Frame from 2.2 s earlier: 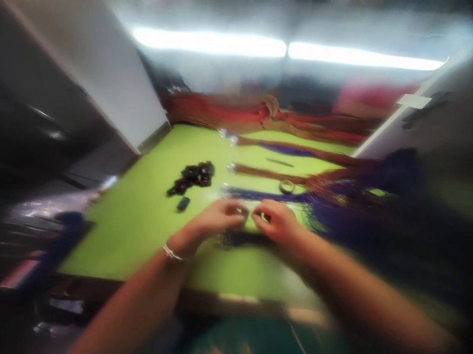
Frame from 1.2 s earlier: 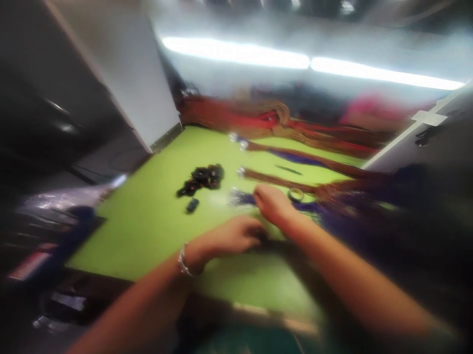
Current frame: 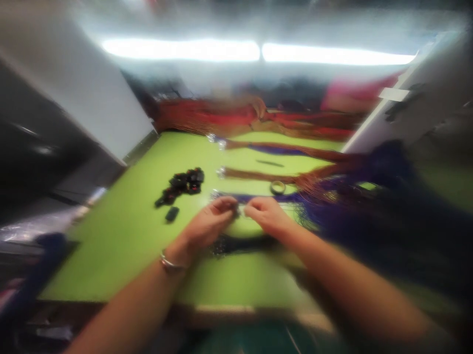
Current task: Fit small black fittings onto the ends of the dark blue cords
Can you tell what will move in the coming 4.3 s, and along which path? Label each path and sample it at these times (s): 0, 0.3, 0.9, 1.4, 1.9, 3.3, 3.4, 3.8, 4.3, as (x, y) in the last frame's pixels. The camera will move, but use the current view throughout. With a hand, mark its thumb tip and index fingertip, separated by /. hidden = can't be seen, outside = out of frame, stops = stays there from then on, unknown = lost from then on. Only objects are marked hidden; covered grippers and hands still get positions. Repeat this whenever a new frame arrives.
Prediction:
right hand: (246, 209)/(250, 219) (245, 208)/(250, 217) (245, 209)/(250, 217) (247, 210)/(253, 219) (245, 209)/(248, 217) (239, 197)/(236, 201) (241, 200)/(241, 206) (248, 204)/(246, 209) (249, 207)/(247, 212)

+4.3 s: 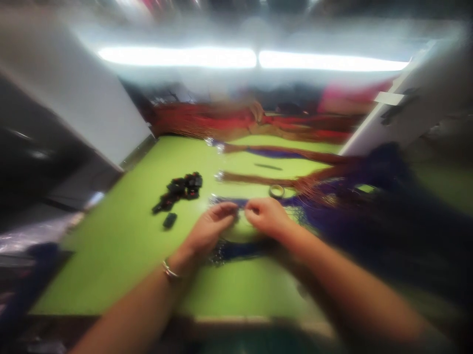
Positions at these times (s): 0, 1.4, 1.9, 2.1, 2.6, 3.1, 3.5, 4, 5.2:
small black fitting: (237, 212) (241, 218) (200, 199) (181, 190) hidden hidden hidden hidden hidden
small black fitting: (169, 221) (169, 221) (168, 223) (167, 224) (166, 225) (180, 204) (189, 200) (212, 210) (226, 215)
dark blue cord: hidden hidden hidden hidden hidden hidden (218, 240) (233, 214) (235, 219)
left hand: (237, 217)/(237, 207) (242, 222)/(244, 213) (198, 193)/(200, 189) (180, 189)/(183, 186) (176, 213)/(169, 221) (190, 207)/(191, 201) (198, 201)/(199, 192) (217, 211)/(219, 200) (226, 213)/(229, 206)
right hand: (249, 212)/(246, 217) (247, 218)/(245, 223) (372, 181)/(369, 184) unknown

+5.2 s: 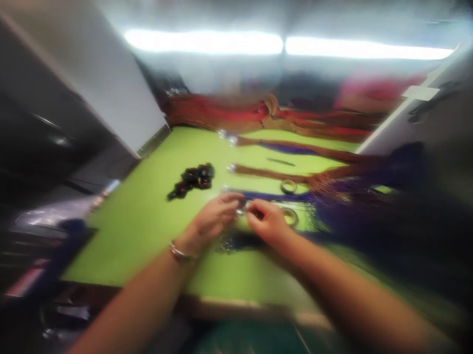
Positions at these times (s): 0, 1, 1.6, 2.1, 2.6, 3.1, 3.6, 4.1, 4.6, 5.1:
small black fitting: (241, 205) (245, 206) (246, 206) (248, 209) (241, 213) (242, 214) (239, 203) (242, 204) (244, 206) (246, 206)
dark blue cord: (248, 209) (252, 207) (251, 208) (253, 211) (257, 221) (257, 220) (258, 220) hidden hidden hidden
left hand: (240, 203)/(242, 197) (244, 206)/(246, 199) (248, 211)/(246, 202) (250, 214)/(247, 206) (248, 223)/(247, 217) (248, 223)/(247, 216) (245, 212)/(246, 202) (244, 206)/(242, 198) (245, 210)/(244, 200) (247, 214)/(247, 203)
right hand: (251, 214)/(248, 217) (257, 211)/(257, 214) (254, 212)/(252, 217) (253, 216)/(254, 222) (257, 191)/(254, 193) (254, 189)/(254, 194) (244, 192)/(241, 198) (259, 205)/(258, 208) (256, 208)/(254, 212) (257, 211)/(259, 218)

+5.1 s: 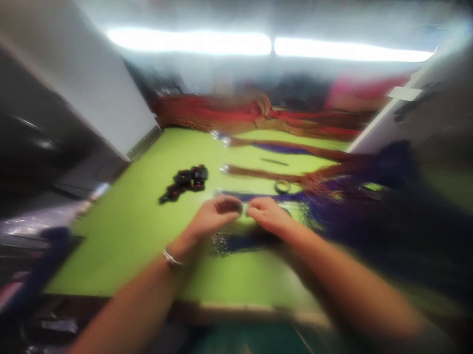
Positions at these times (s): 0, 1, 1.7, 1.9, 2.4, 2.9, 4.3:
brown cord: hidden hidden hidden hidden (270, 166) (267, 163) (250, 206)
right hand: (250, 212)/(253, 219) (253, 198)/(251, 200) (270, 173)/(271, 173) (264, 176)/(265, 175) (271, 166)/(269, 168) (269, 166)/(267, 168) (255, 209)/(253, 215)

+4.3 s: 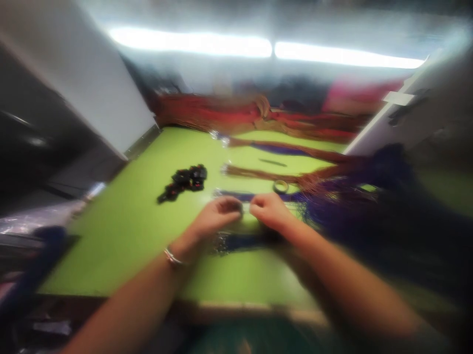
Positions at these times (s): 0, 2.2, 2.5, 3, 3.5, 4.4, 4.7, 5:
small black fitting: (240, 208) (223, 195) (155, 181) hidden hidden hidden hidden hidden
small black fitting: hidden hidden hidden (176, 188) (182, 208) (233, 204) (235, 206) (236, 207)
dark blue cord: hidden hidden hidden (226, 216) (238, 216) (244, 208) stops
left hand: (241, 214)/(240, 205) (219, 191)/(224, 187) (158, 173)/(158, 173) (182, 191)/(180, 192) (179, 202)/(186, 197) (232, 211)/(235, 199) (233, 212)/(238, 202) (235, 213)/(238, 204)

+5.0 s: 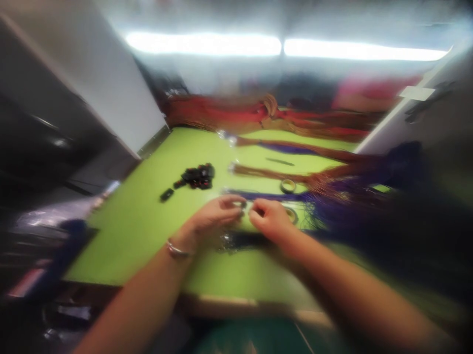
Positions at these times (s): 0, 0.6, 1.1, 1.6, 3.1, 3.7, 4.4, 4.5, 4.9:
small black fitting: (243, 206) (244, 207) (244, 210) (242, 219) (242, 205) (245, 204) (245, 203) (241, 202) (240, 203)
dark blue cord: (251, 206) (249, 210) (249, 212) hidden hidden hidden hidden hidden (257, 217)
left hand: (243, 211)/(245, 202) (246, 210)/(243, 204) (244, 217)/(244, 210) (243, 230)/(247, 219) (242, 206)/(245, 198) (246, 208)/(246, 202) (245, 207)/(246, 201) (243, 204)/(243, 198) (243, 204)/(243, 198)
right hand: (253, 213)/(254, 220) (253, 215)/(253, 220) (254, 211)/(252, 216) (257, 191)/(257, 193) (254, 207)/(256, 214) (252, 208)/(251, 214) (255, 202)/(252, 207) (261, 188)/(258, 191) (273, 175)/(274, 177)

